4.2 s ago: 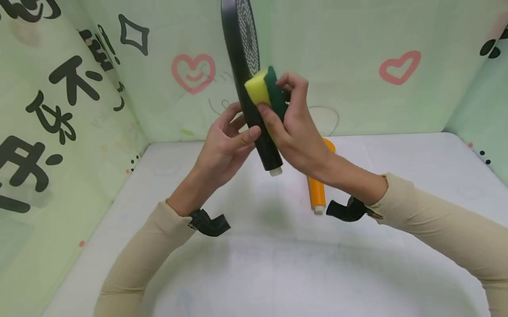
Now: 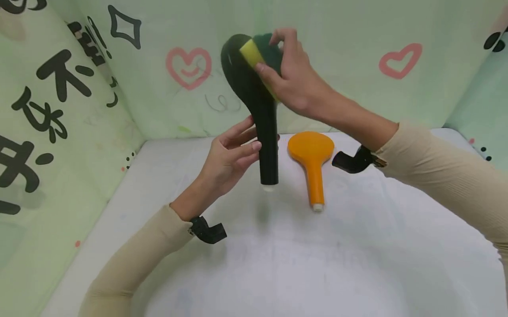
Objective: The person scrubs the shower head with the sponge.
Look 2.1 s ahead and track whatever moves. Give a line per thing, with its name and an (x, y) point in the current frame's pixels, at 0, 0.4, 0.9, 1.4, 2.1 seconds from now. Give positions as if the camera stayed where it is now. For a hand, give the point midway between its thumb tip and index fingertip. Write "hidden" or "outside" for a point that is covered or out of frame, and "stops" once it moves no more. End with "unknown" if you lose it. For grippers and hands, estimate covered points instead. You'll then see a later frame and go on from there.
black shower head: (257, 99) (242, 97) (243, 122) (244, 147) (258, 157)
yellow and green sponge: (261, 58) (260, 118) (280, 153) (338, 148) (373, 145)
left hand: (266, 129) (253, 128) (252, 143) (249, 162) (260, 171)
right hand: (269, 60) (266, 123) (286, 154) (342, 149) (379, 140)

